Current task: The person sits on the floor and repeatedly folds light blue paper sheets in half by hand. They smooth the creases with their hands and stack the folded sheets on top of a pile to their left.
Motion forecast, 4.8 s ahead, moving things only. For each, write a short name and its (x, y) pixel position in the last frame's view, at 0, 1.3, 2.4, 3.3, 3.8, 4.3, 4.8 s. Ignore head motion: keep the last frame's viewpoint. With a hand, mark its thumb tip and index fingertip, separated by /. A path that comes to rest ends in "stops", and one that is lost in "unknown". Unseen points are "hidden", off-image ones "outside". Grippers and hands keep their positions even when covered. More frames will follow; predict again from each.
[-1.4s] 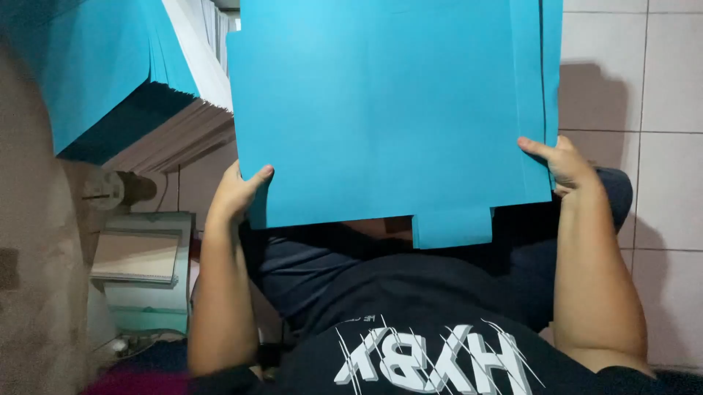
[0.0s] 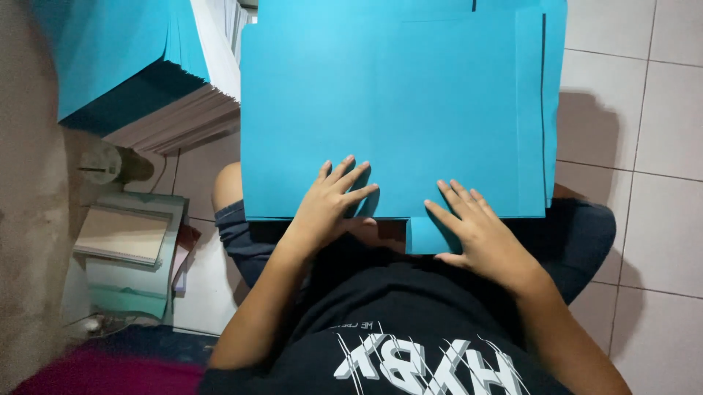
light blue paper sheet: (393, 115) (387, 103) (371, 118) (354, 114) (356, 115) (352, 114) (361, 110)
left hand: (373, 222)/(377, 186) (423, 206)/(426, 159) (425, 219)/(450, 184) (446, 212)/(476, 184) (450, 213)/(476, 181) (455, 209)/(476, 181) (461, 203)/(474, 178)
right hand: (442, 259)/(427, 204) (439, 164)/(468, 129) (502, 199)/(523, 158) (470, 147)/(481, 110) (469, 49)/(483, 12) (473, 133)/(483, 94) (471, 65)/(481, 31)

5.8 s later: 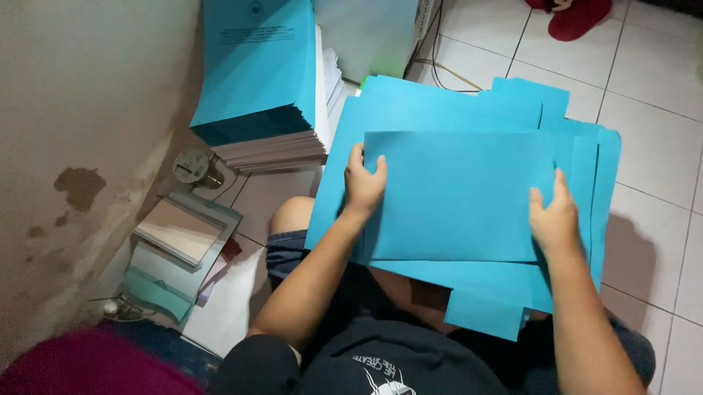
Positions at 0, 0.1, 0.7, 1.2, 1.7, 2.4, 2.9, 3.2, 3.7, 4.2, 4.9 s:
light blue paper sheet: (459, 195) (455, 197) (453, 202) (454, 196) (467, 201) (464, 198) (460, 194) (465, 201) (454, 202) (494, 169) (236, 55)
left hand: (379, 157)/(374, 153) (382, 164)/(360, 139) (413, 183)/(400, 151) (418, 180)/(409, 148) (420, 183)/(392, 150) (414, 181)/(398, 148) (415, 175)/(396, 143) (466, 250)/(462, 209) (423, 263)/(427, 223) (371, 239)/(380, 222) (205, 97)/(181, 76)
right hand: (535, 191)/(561, 170) (529, 192)/(554, 170) (468, 229)/(491, 199) (424, 174)/(418, 146) (510, 235)/(540, 210) (458, 195)/(483, 164) (501, 181)/(527, 157) (486, 234)/(525, 212) (523, 230)/(566, 212) (589, 196)/(584, 167) (303, 69)/(304, 45)

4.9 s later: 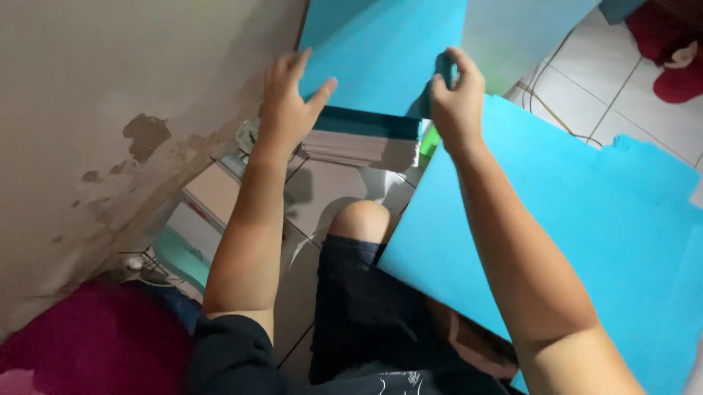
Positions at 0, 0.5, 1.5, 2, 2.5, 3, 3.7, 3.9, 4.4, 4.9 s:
light blue paper sheet: (384, 44) (368, 40) (454, 125) stops
light blue paper sheet: (582, 258) (582, 258) (582, 258) (574, 274) (575, 266) (571, 271) (573, 262) (569, 259) (564, 258) (563, 260)
left hand: (331, 81)/(310, 49) (332, 101)/(302, 76) (503, 306)/(517, 303) (508, 361)/(564, 320) (498, 353)/(563, 317) (522, 368)/(556, 322) (533, 346)/(568, 312) (533, 339)/(557, 327) (531, 322)/(544, 324) (533, 361)/(551, 326)
right hand: (439, 76)/(447, 48) (396, 112)/(422, 83) (576, 319)/(583, 292) outside/(578, 349) outside/(572, 356) outside/(571, 353) (580, 356)/(639, 343) (548, 334)/(586, 313) (579, 329)/(615, 312) (597, 337)/(637, 323)

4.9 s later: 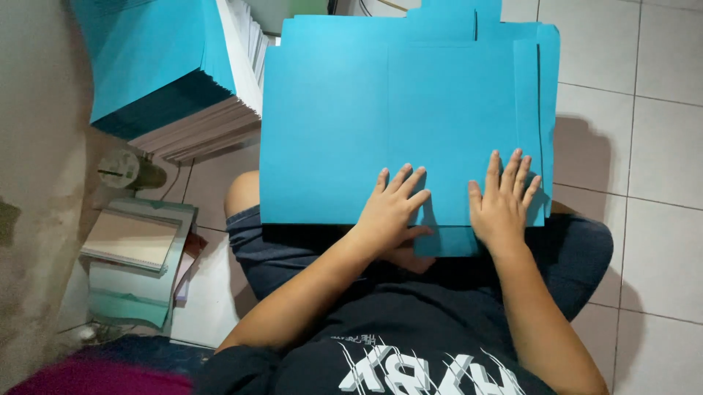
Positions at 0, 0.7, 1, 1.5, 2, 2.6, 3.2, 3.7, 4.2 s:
light blue paper sheet: (401, 134) (381, 110) (381, 115) (367, 108) (369, 109) (368, 113) (432, 151) (412, 120) (413, 130)
left hand: (428, 233)/(426, 196) (416, 199)/(431, 174) (414, 207)/(435, 180) (445, 215)/(474, 195) (443, 215)/(470, 193) (444, 213)/(469, 190) (452, 300)/(471, 292) (318, 101)/(309, 82) (400, 166)/(381, 125)
right hand: (469, 184)/(495, 154) (435, 206)/(437, 177) (507, 203)/(536, 169) (475, 177)/(483, 143) (469, 163)/(485, 129) (475, 97)/(493, 69) (553, 141)/(566, 118) (500, 112)/(528, 82) (417, 154)/(413, 123)

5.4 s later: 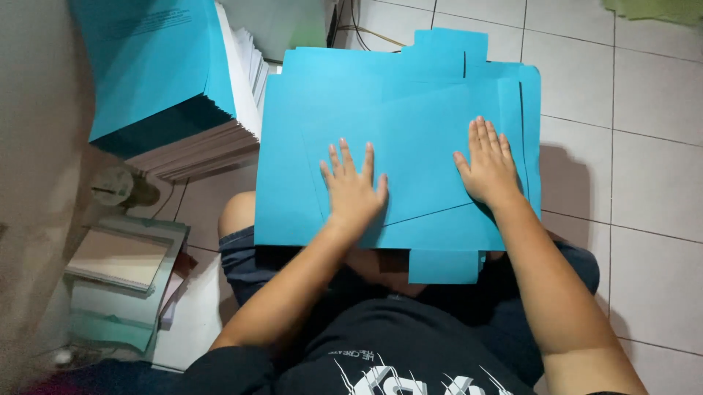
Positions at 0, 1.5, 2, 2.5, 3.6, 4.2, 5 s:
light blue paper sheet: (401, 156) (407, 159) (412, 162) (402, 164) (276, 95) (132, 59) (130, 57)
left hand: (384, 178)/(368, 146) (389, 192)/(377, 159) (370, 134)/(354, 110) (355, 179)/(342, 149) (213, 211)/(234, 215) (121, 128)/(93, 118) (118, 122)/(94, 114)
right hand: (454, 155)/(472, 126) (409, 191)/(414, 155) (372, 144)/(368, 113) (460, 169)/(482, 146) (359, 192)/(359, 140) (210, 78)/(202, 52) (196, 104)/(208, 69)

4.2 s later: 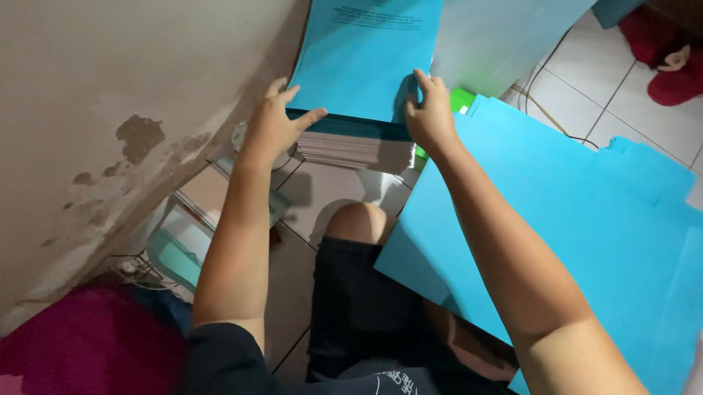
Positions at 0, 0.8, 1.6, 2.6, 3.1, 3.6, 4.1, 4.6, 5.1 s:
light blue paper sheet: (365, 53) (365, 49) (417, 128) stops
light blue paper sheet: (577, 252) (577, 252) (503, 229) (485, 220) (488, 224) (490, 229) (489, 227) (491, 227) (485, 219)
left hand: (324, 109)/(295, 84) (319, 101)/(295, 80) (534, 353)/(558, 328) (540, 352)/(565, 326) (545, 350)/(543, 339) (544, 389)/(554, 343) outside/(551, 344) outside/(553, 343) (528, 335)/(549, 328)
right hand: (411, 96)/(416, 69) (392, 115)/(415, 87) (589, 342)/(597, 316) (603, 381)/(623, 367) (619, 379)/(613, 366) outside/(582, 384) outside/(577, 391) outside/(577, 389) (552, 343)/(589, 327)

